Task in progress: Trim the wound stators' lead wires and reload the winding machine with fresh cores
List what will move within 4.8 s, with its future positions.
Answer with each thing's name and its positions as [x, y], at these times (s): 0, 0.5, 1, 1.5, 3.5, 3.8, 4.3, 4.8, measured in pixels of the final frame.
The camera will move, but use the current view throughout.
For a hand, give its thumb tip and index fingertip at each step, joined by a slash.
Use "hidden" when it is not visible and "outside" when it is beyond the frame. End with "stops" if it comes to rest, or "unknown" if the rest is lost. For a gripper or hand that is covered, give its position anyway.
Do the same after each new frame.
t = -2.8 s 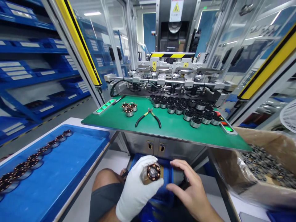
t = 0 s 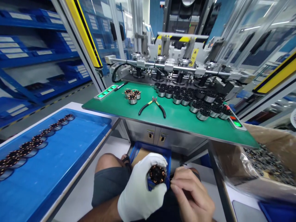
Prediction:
copper-wound stator: [157, 175] [161, 184] [160, 176] [165, 170] [152, 179] [156, 165] [160, 173] [148, 164]
left hand: [160, 185]/[163, 177] [174, 201]/[174, 187] [165, 184]/[168, 173] [166, 178]/[162, 151] [148, 157]/[158, 179] [159, 180]/[153, 153] [165, 182]/[168, 166] [148, 169]/[146, 154]
right hand: [176, 185]/[173, 190] [173, 204]/[167, 195] [174, 184]/[173, 184] [180, 176]/[175, 181] [165, 175]/[162, 181] [171, 158]/[169, 164] [166, 163]/[168, 171] [164, 165]/[168, 177]

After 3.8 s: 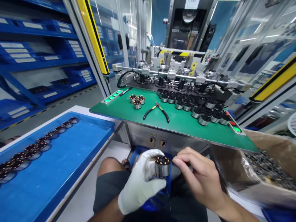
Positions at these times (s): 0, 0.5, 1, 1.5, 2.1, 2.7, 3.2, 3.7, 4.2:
copper-wound stator: [162, 166] [167, 175] [153, 166] [145, 162] [132, 163] [147, 167] [148, 166] [149, 167] [149, 172]
black and green wire cutters: [157, 109] [157, 109] [157, 109] [157, 109] [165, 127] [166, 188] stops
left hand: [165, 181]/[159, 155] [170, 184]/[174, 168] [154, 171]/[152, 156] [144, 167]/[146, 156] [131, 167]/[131, 155] [145, 170]/[147, 158] [147, 172]/[147, 159] [152, 177]/[147, 158] [153, 184]/[148, 164]
right hand: [177, 160]/[175, 166] [172, 164]/[174, 172] [170, 167]/[174, 178] [153, 121]/[160, 112] [173, 138]/[167, 122] [169, 212]/[159, 180] [166, 203]/[158, 178] unknown

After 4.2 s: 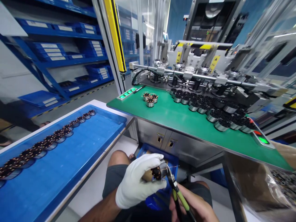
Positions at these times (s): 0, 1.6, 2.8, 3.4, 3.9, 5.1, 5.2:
copper-wound stator: [160, 171] [77, 144] hidden hidden hidden hidden hidden
copper-wound stator: [150, 102] [150, 102] [150, 102] [153, 116] [165, 145] [174, 172] [174, 175]
black and green wire cutters: [175, 189] hidden [175, 111] [177, 111] stops
left hand: [162, 183]/[159, 162] [83, 143]/[81, 139] [141, 103]/[143, 97] [154, 118]/[154, 119] [170, 153]/[169, 150] [172, 177]/[174, 157] [173, 178]/[174, 155]

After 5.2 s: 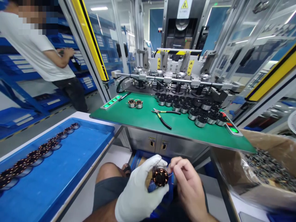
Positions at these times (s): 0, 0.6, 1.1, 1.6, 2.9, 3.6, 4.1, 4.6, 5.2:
copper-wound stator: [160, 176] [156, 172] [157, 178] [155, 180] [158, 182] [163, 176] [162, 175] [163, 191] [160, 186]
left hand: [160, 180]/[158, 157] [161, 176]/[160, 163] [161, 181]/[163, 177] [156, 172]/[156, 168] [165, 180]/[161, 166] [159, 190]/[158, 165] [162, 187]/[166, 174] unknown
right hand: [176, 166]/[175, 171] [169, 179]/[170, 181] [169, 173]/[170, 182] [173, 180]/[170, 187] [171, 189]/[168, 192] [179, 172]/[175, 179] [176, 178]/[172, 183] [175, 181]/[171, 186] [173, 178]/[171, 188]

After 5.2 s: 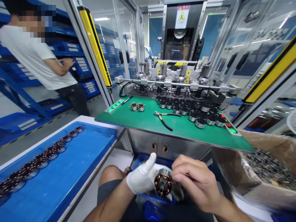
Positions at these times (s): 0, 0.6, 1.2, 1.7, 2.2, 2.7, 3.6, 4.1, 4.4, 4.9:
copper-wound stator: [163, 183] [169, 171] [165, 171] [157, 153] [159, 159] [155, 162] [150, 176] [144, 163] [143, 165] [135, 162]
left hand: [156, 153]/[164, 174] [159, 179]/[165, 158] [169, 186]/[165, 161] [157, 164]/[154, 143] [160, 167]/[158, 149] [153, 169]/[157, 155] [151, 182]/[157, 167] [147, 172]/[147, 153] [145, 170]/[145, 157] [137, 168]/[132, 151]
right hand: [175, 174]/[174, 183] [178, 159]/[179, 172] [171, 164]/[171, 171] [163, 171]/[165, 167] [170, 164]/[166, 166] [170, 178]/[163, 174] [162, 182]/[160, 189] [170, 175]/[158, 167] [169, 163]/[159, 159] [157, 122]/[164, 116]

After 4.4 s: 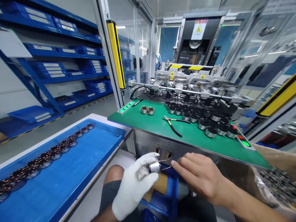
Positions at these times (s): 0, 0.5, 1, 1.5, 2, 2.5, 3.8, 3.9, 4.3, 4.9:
copper-wound stator: [154, 167] [147, 163] [151, 165] [157, 168] [157, 169] [156, 170] [101, 153] [92, 146] [93, 145] hidden
black and green wire cutters: [171, 121] [171, 121] [190, 180] [171, 195] [173, 192] [174, 195] [177, 133] [177, 130] [171, 124] [171, 122]
left hand: [157, 172]/[156, 159] [149, 169]/[144, 152] [152, 172]/[153, 162] [158, 175]/[159, 164] [157, 175]/[159, 164] [155, 176]/[156, 158] [100, 159]/[107, 149] [95, 150]/[97, 144] [98, 144]/[95, 141] [108, 122]/[108, 118]
right hand: [183, 168]/[172, 164] [167, 127]/[174, 121] [189, 191]/[186, 167] outside/[167, 188] [177, 215]/[168, 184] [173, 189]/[162, 207] unknown

